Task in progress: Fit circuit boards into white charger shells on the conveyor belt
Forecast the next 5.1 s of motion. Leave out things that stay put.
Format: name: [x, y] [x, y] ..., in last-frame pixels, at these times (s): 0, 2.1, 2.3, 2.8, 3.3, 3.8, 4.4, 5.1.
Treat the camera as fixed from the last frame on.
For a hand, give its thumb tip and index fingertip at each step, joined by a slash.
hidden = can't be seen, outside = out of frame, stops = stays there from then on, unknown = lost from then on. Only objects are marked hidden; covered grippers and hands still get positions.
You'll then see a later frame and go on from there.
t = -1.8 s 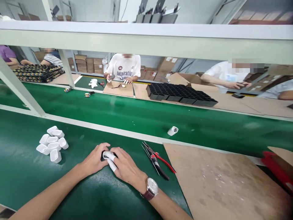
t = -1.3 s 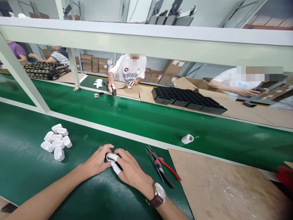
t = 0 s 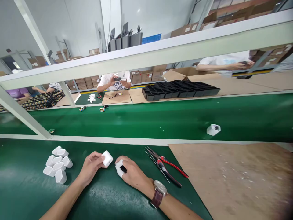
white charger shell: [107, 159] [118, 132] stops
white charger shell: [67, 162] [67, 162] [67, 162] [75, 160] [109, 163] [107, 167] [108, 169] [110, 172]
left hand: [104, 156]/[103, 158] [117, 169]/[116, 155] [98, 157]/[98, 149] [78, 164]/[76, 166] [110, 170]/[110, 160] [111, 174]/[106, 152] [112, 176]/[111, 160] [115, 177]/[114, 164]

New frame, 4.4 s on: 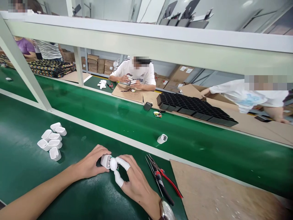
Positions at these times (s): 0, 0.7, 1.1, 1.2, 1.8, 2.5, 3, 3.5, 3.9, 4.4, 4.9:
white charger shell: [106, 161] [107, 164] [108, 163] [107, 163] [109, 165] [111, 163] [110, 165] [111, 165] stops
metal tweezers: [153, 172] [153, 172] [153, 172] [153, 172] [153, 172] [153, 172] [128, 171] [119, 167] stops
left hand: [109, 170]/[113, 154] [111, 172]/[114, 159] [111, 169]/[114, 159] [110, 168]/[113, 159] [106, 172]/[115, 164] [107, 168]/[115, 162] [107, 168]/[113, 156] [108, 171]/[111, 154] [110, 170]/[113, 165] [110, 169]/[108, 168] [110, 168]/[107, 169]
right hand: [120, 168]/[114, 159] [119, 171]/[113, 167] [114, 171]/[110, 166] [113, 170]/[108, 164] [112, 171]/[108, 162] [144, 170]/[144, 169] [139, 179]/[132, 170] [131, 178]/[125, 179] [129, 176]/[123, 178] [133, 181]/[125, 182] [130, 174]/[125, 176]

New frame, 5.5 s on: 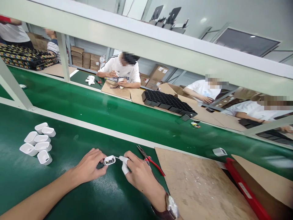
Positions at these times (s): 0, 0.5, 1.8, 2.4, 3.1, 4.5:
white charger shell: [109, 160] [110, 160] [125, 168] [118, 122] [159, 132] [159, 132]
circuit board with white pad: [23, 86] [23, 86] [23, 86] [23, 86] [23, 86] [98, 111]
metal tweezers: [119, 158] [117, 159] [143, 160] stops
left hand: [104, 163]/[106, 162] [104, 163]/[106, 162] [106, 157]/[106, 159] [101, 120]/[99, 117] [30, 134]/[30, 126] [99, 115]/[101, 110]
right hand: [128, 162]/[123, 165] [121, 160]/[118, 164] [117, 162]/[115, 161] [141, 158]/[136, 154] [123, 161]/[117, 164] [113, 144]/[111, 136]

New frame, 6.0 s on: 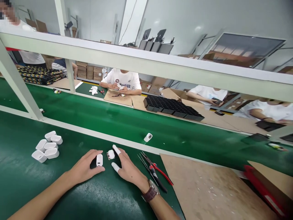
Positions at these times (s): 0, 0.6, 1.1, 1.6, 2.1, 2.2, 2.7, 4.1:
white charger shell: [99, 160] [99, 160] [98, 161] [96, 161] [97, 163] [98, 163] [103, 160] [127, 126]
circuit board with white pad: [110, 155] [106, 159] [107, 158] [102, 165] [101, 166] [101, 166] [102, 166] hidden
circuit board with white pad: [42, 111] [42, 111] [42, 111] [42, 111] [42, 111] [42, 111] [42, 111] [107, 144]
left hand: [102, 168]/[104, 152] [101, 169]/[102, 148] [102, 170]/[104, 161] [100, 165]/[100, 159] [103, 165]/[101, 160] [103, 167]/[102, 161] [104, 173]/[103, 159] [101, 145]/[105, 134]
right hand: [115, 163]/[112, 146] [110, 164]/[106, 154] [111, 164]/[110, 152] [107, 170]/[104, 158] [107, 171]/[102, 159] [105, 171]/[102, 159] [106, 165]/[104, 158] [117, 153]/[115, 144]

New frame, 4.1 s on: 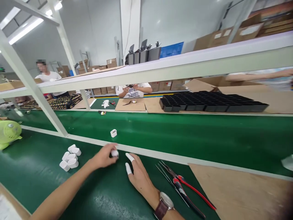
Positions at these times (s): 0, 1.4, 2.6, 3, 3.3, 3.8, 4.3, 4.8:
white charger shell: [76, 152] [107, 164] [108, 167] [108, 168] [106, 168] [103, 166] [104, 162] [110, 138]
circuit board with white pad: [114, 153] [104, 163] [99, 158] [101, 162] [99, 163] [95, 161] [104, 162] hidden
left hand: [113, 156]/[116, 144] [109, 175]/[111, 154] [115, 181]/[115, 159] [115, 183]/[116, 162] [115, 184]/[116, 161] [115, 184]/[117, 161] [112, 175]/[114, 178] [112, 140]/[110, 141]
right hand: [128, 164]/[125, 154] [123, 175]/[116, 167] [122, 178]/[116, 171] [117, 181]/[115, 177] [116, 181]/[112, 176] [116, 178]/[113, 173] [125, 167]/[120, 162] [126, 167]/[128, 171]

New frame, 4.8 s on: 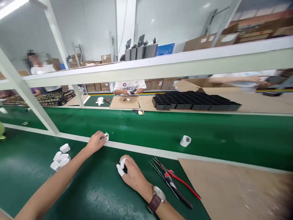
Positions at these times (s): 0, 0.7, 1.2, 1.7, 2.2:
white charger shell: [105, 137] [118, 132] stops
white charger shell: [65, 148] [65, 150] [112, 165] [110, 162] [108, 158]
left hand: [106, 138]/[104, 139] [69, 149]/[67, 145] [112, 169]/[118, 166] [110, 169]/[111, 152] [108, 165]/[110, 151]
right hand: [121, 164]/[122, 169] [119, 166]/[119, 168] [128, 156]/[127, 148] [125, 161]/[122, 154] [125, 158]/[122, 155]

